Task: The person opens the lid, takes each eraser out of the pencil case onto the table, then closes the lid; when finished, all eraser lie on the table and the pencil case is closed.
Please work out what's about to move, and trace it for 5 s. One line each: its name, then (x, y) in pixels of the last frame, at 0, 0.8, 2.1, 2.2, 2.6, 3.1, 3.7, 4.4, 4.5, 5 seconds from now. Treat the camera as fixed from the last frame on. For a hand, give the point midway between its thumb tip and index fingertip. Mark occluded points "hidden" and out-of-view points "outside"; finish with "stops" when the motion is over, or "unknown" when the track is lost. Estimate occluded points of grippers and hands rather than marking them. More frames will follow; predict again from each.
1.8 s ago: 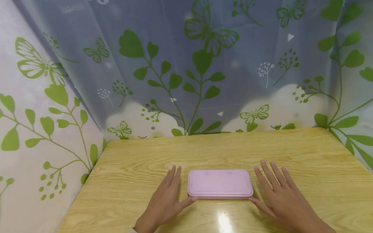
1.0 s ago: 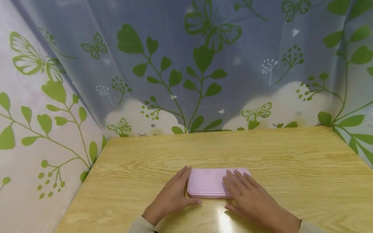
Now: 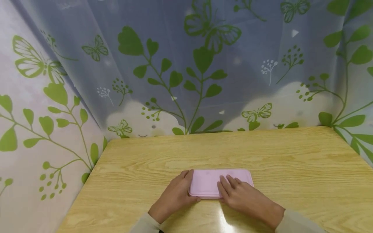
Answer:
pink pencil case: (220, 184) (220, 184) (221, 184) (221, 184) (221, 183) (221, 183) (221, 182) (221, 180) (221, 180) (221, 176)
left hand: (197, 180) (196, 180) (197, 180) (197, 180) (196, 178) (199, 178) (196, 171) (194, 166) stops
right hand: (218, 187) (219, 187) (220, 186) (220, 186) (220, 185) (230, 180) (244, 173) (247, 161) (247, 159) (244, 153)

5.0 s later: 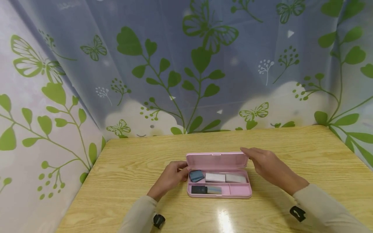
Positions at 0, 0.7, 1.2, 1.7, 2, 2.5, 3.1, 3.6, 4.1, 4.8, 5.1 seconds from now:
off-white eraser: (235, 178) (235, 178) (235, 178) (235, 178) (235, 178) (235, 178) (232, 178) (239, 173) (253, 169) (265, 168) (266, 168)
right hand: (242, 151) (241, 146) (246, 152) (241, 163) (236, 170) (231, 175) (230, 175) (237, 170) (248, 167) (259, 165) (260, 165)

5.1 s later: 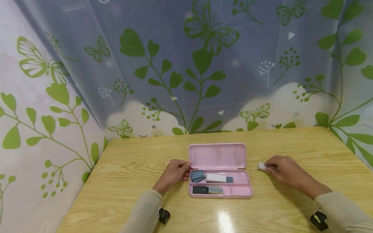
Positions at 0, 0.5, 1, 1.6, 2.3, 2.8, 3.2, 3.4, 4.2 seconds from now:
white eraser: (216, 178) (216, 178) (216, 178) (216, 178) (216, 178) (216, 177) (216, 177) (216, 177) (233, 170)
right hand: (261, 165) (260, 166) (254, 165) (237, 170) (221, 176) (219, 175) (218, 175) (218, 174) (235, 169)

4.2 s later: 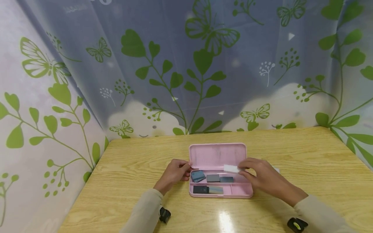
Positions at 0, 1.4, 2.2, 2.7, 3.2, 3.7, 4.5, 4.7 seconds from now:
white eraser: (234, 170) (268, 177) stops
right hand: (235, 168) (268, 176) (268, 177) (260, 176) (241, 177) (225, 182) (211, 185) (210, 186)

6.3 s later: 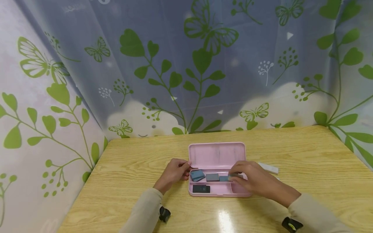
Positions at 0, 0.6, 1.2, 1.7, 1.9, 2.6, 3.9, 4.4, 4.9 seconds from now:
gray-green eraser: (234, 177) (257, 166) (271, 160) (275, 160) stops
right hand: (228, 175) (250, 164) (262, 156) (266, 156) (267, 157) (265, 155) (234, 170) (227, 176) (227, 176)

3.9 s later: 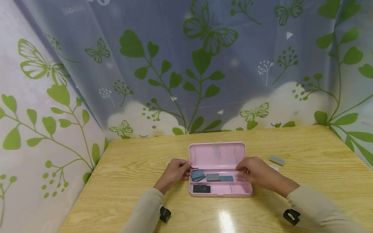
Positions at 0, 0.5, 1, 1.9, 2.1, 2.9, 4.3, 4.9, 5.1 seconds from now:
blue eraser: (226, 179) (226, 179) (226, 178) (226, 178) (226, 177) (248, 168) (291, 174) stops
right hand: (234, 170) (227, 176) (228, 176) (228, 174) (228, 172) (249, 165) (291, 169) stops

